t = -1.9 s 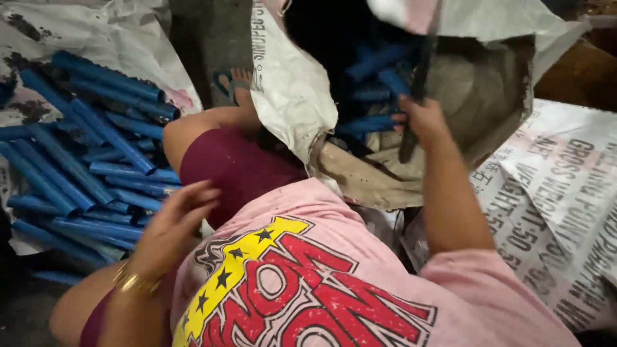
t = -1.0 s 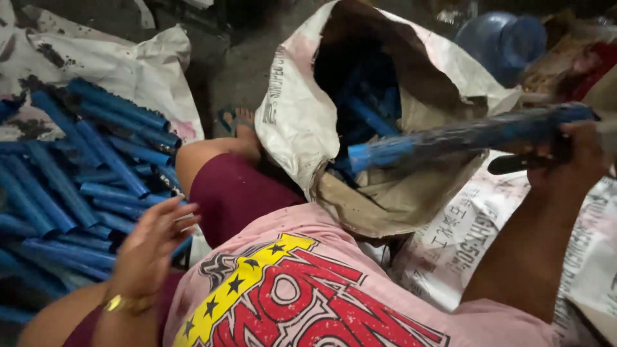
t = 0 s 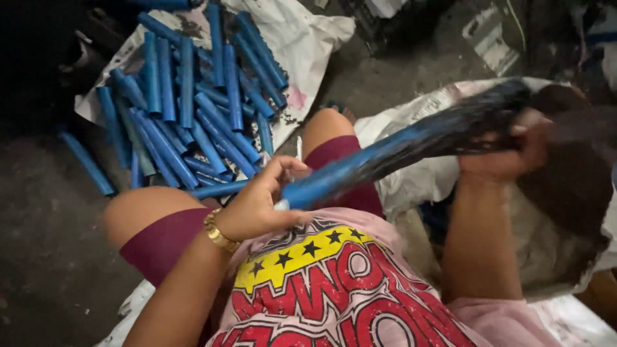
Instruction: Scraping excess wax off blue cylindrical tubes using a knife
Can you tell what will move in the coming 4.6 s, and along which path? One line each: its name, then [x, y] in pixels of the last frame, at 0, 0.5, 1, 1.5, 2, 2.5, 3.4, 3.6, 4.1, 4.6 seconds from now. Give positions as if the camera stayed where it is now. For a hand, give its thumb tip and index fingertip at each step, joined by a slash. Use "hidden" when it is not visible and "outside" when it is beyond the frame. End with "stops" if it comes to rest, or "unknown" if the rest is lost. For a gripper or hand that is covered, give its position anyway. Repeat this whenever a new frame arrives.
large knife: [550, 130] [235, 169] [218, 177] [210, 127] [228, 152] [217, 126] [234, 181] [233, 128] [233, 191] [235, 191]
blue tube with dark wax: [405, 145] [216, 165] [195, 166] [204, 175] [190, 157] [192, 166] [203, 149] [199, 163] [199, 150] [207, 158]
left hand: [312, 215]/[308, 172] [246, 202]/[239, 193] [227, 190]/[227, 189] [229, 192]/[227, 189] [216, 183]/[211, 180] [217, 197]/[209, 188] [227, 194]/[220, 186] [228, 206]/[215, 191] [227, 202]/[211, 183] [229, 205]/[213, 187]
right hand: [531, 123]/[512, 139] [267, 182]/[275, 168] [238, 179]/[244, 169] [230, 123]/[240, 124] [251, 156]/[256, 147] [244, 134]/[249, 137] [260, 182]/[259, 169] [258, 130]/[264, 124] [257, 178]/[261, 176] [258, 177]/[265, 176]

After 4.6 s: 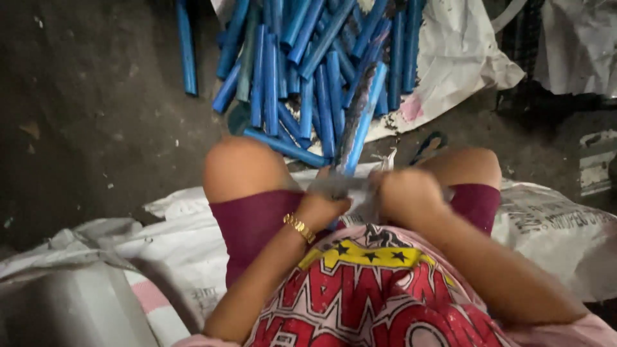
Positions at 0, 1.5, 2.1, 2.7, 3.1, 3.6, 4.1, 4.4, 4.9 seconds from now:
large knife: [359, 185] [390, 114] [435, 67] [441, 69] [404, 116] [381, 107] [399, 115] [509, 49] [371, 163]
blue tube with dark wax: [354, 140] [350, 148] [348, 158] [376, 167] [362, 146] [351, 148] [371, 157] [388, 142] [354, 157]
left hand: [352, 199]/[338, 167] [354, 207]/[344, 171] [352, 217]/[344, 186] [357, 227]/[354, 190] [355, 212]/[341, 170] [347, 214]/[332, 167] [356, 226]/[347, 176] [359, 228]/[349, 179] [362, 207]/[354, 186]
right hand: [394, 189]/[397, 190] [416, 136]/[420, 135] [445, 104]/[452, 107] [453, 109]/[453, 108] [433, 141]/[438, 144] [419, 118]/[417, 117] [430, 136]/[432, 133] [469, 97]/[465, 97] [398, 186]/[406, 171]

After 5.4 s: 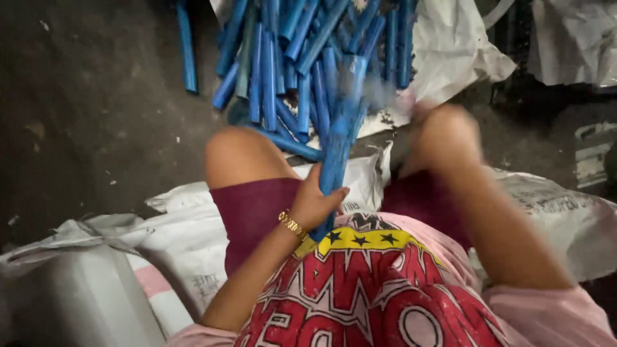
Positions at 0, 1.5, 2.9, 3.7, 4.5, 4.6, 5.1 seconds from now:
large knife: [386, 99] [452, 85] [432, 57] [347, 168] [378, 130] [355, 165] [424, 94]
blue tube with dark wax: [337, 149] [337, 124] [346, 135] [330, 124] [333, 130] [345, 123] [345, 118]
left hand: [347, 193]/[332, 172] [340, 176]/[326, 139] [341, 185]/[332, 155] [345, 181]/[326, 142] [342, 182]/[315, 142] [342, 182]/[319, 141] [333, 181]/[317, 137]
right hand: [416, 140]/[421, 131] [446, 119]/[453, 111] [453, 99]/[451, 89] [386, 176]/[386, 172] [418, 152]/[418, 141] [399, 165]/[396, 164] [444, 143]/[450, 128]

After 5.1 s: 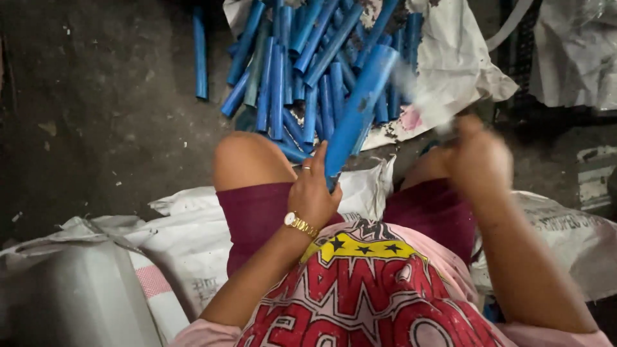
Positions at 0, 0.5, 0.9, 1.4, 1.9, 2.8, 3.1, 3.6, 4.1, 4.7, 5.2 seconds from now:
large knife: [429, 106] [366, 155] [479, 73] [442, 88] [333, 180] [335, 186] [401, 90] [359, 154] [358, 159] [390, 111] [383, 110]
blue tube with dark wax: [351, 125] [357, 126] [335, 114] [356, 190] [327, 162] [331, 167] [328, 163] [325, 162] [326, 174] [336, 176] [323, 175]
left hand: [336, 186]/[322, 142] [336, 189]/[324, 149] [339, 170]/[325, 139] [349, 178]/[362, 149] [329, 194]/[331, 169] [335, 195]/[320, 154] [328, 197]/[315, 161] [333, 195]/[315, 158] [328, 194]/[331, 174] [342, 197]/[330, 161] [326, 187]/[324, 162]
right hand: [447, 154]/[453, 140] [408, 156]/[411, 162] [436, 111]/[431, 99] [406, 110]/[400, 125] [365, 192]/[371, 186] [378, 193]/[377, 183] [422, 142]/[425, 132] [391, 177]/[397, 169] [379, 184]/[381, 170] [402, 143]/[406, 137] [395, 147]/[402, 138]

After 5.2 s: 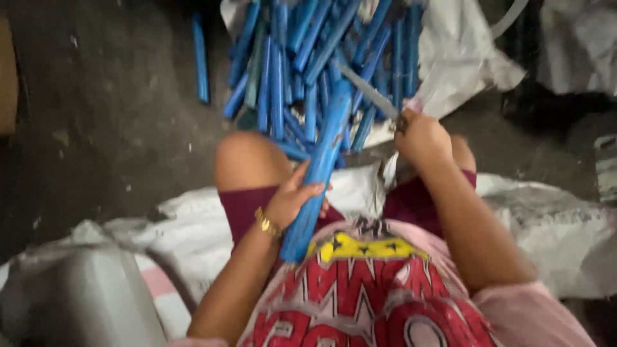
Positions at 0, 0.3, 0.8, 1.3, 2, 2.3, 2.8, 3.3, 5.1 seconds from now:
large knife: [381, 102] [386, 107] [401, 87] [375, 121] [402, 99] [406, 111] [580, 191] outside hidden
blue tube with dark wax: [319, 171] [318, 173] [322, 172] [316, 167] [327, 176] [327, 173] [307, 54] [323, 25] [323, 25]
left hand: [323, 183]/[321, 157] [321, 185]/[324, 159] [318, 181]/[324, 164] [315, 173]/[321, 154] [328, 180]/[331, 159] [333, 178]/[331, 148] [341, 108]/[334, 62] [428, 201]/[444, 187] [371, 202]/[378, 185]
right hand: [394, 140]/[401, 130] [401, 149]/[399, 139] [413, 132]/[418, 115] [397, 161]/[404, 147] [417, 139]/[421, 124] [427, 146]/[428, 141] [550, 222]/[555, 217] outside outside

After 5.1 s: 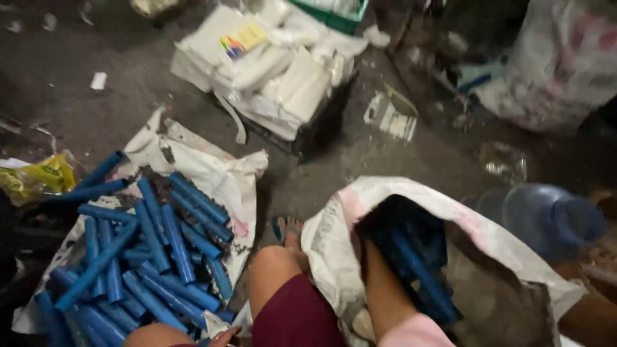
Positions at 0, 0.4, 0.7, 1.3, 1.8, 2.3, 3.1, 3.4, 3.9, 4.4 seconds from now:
large knife: hidden [512, 324] [473, 330] [265, 280] [235, 289] [142, 255] [137, 266] [151, 341] [153, 309] [146, 258]
blue tube: hidden [483, 281] [412, 287] [226, 298] [142, 338] outside outside outside outside outside
left hand: [244, 346]/[245, 321] [253, 332]/[255, 312] outside/[272, 310] outside/[204, 331] outside outside outside outside outside outside
right hand: [416, 219]/[410, 209] [480, 308]/[473, 264] [452, 322]/[463, 327] [250, 291]/[236, 281] [223, 309]/[222, 289] [170, 264]/[178, 255] [164, 264]/[173, 255] [176, 320]/[183, 323] [177, 306]/[176, 282] [173, 253]/[184, 248]

